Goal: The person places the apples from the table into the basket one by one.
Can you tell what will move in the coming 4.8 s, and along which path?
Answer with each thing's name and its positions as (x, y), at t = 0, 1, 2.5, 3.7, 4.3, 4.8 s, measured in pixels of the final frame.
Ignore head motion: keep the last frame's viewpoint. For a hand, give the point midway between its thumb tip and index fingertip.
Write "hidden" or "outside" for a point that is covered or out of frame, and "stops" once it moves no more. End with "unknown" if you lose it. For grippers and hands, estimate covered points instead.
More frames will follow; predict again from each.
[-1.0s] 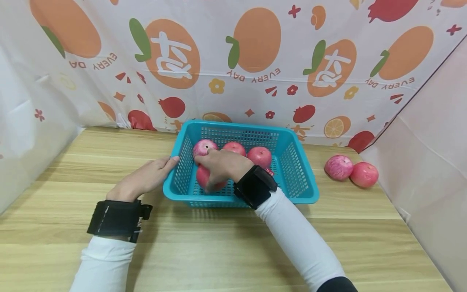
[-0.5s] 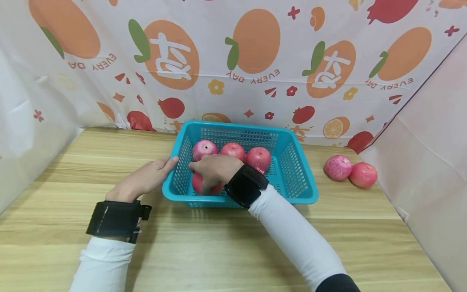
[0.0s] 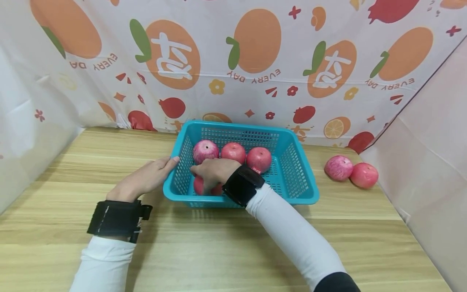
right hand: (184, 184) (185, 186) (200, 159) (219, 149) (228, 145) (238, 142)

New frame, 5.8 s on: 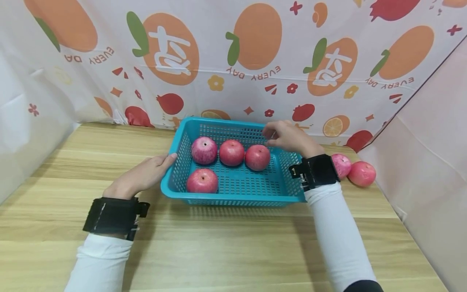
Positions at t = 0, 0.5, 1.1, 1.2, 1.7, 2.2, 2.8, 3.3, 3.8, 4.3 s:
right hand: (252, 140) (262, 138) (270, 138) (272, 138) (283, 138) (295, 137) (305, 141) (312, 144) (316, 147) (318, 148)

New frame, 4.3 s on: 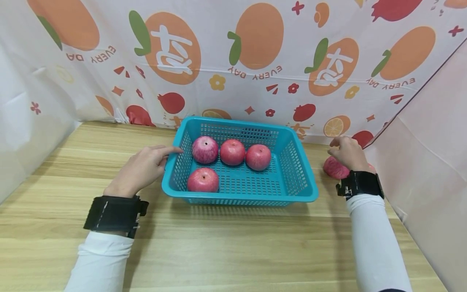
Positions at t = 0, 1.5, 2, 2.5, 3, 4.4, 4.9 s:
magenta streaked apple: (336, 167) (333, 167) (333, 168) (333, 168) (333, 168) (330, 138) (326, 131)
right hand: (319, 148) (319, 161) (318, 163) (316, 165) (316, 165) (314, 134) (308, 126)

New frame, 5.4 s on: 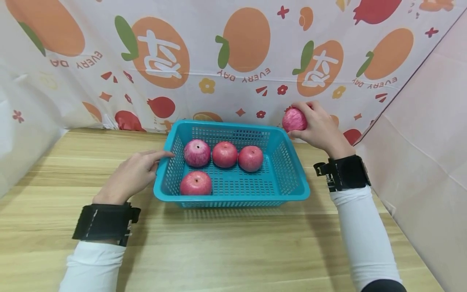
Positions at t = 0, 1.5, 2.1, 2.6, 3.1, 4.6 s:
magenta streaked apple: (295, 121) (276, 131) (267, 138) (257, 146) (249, 153) (236, 164)
right hand: (280, 119) (259, 132) (250, 139) (240, 146) (232, 155) (217, 167)

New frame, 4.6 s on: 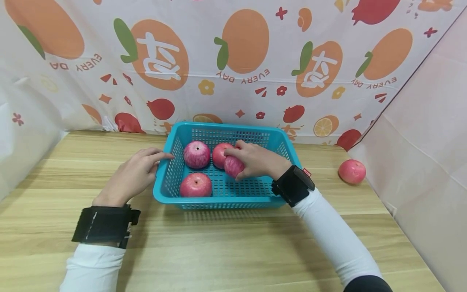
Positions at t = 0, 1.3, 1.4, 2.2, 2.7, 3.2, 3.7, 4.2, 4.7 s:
magenta streaked apple: (236, 165) (228, 180) (228, 180) (227, 185) stops
right hand: (217, 168) (210, 183) (209, 183) (210, 184) (210, 184) (210, 185) (209, 184) (216, 170) (224, 160)

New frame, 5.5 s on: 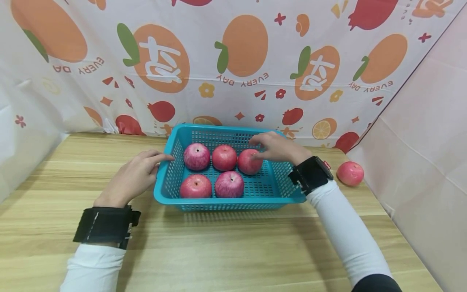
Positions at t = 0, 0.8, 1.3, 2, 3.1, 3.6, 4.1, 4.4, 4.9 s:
right hand: (238, 152) (248, 150) (255, 149) (262, 149) (269, 149) (274, 151) (281, 152) (290, 153) (298, 152)

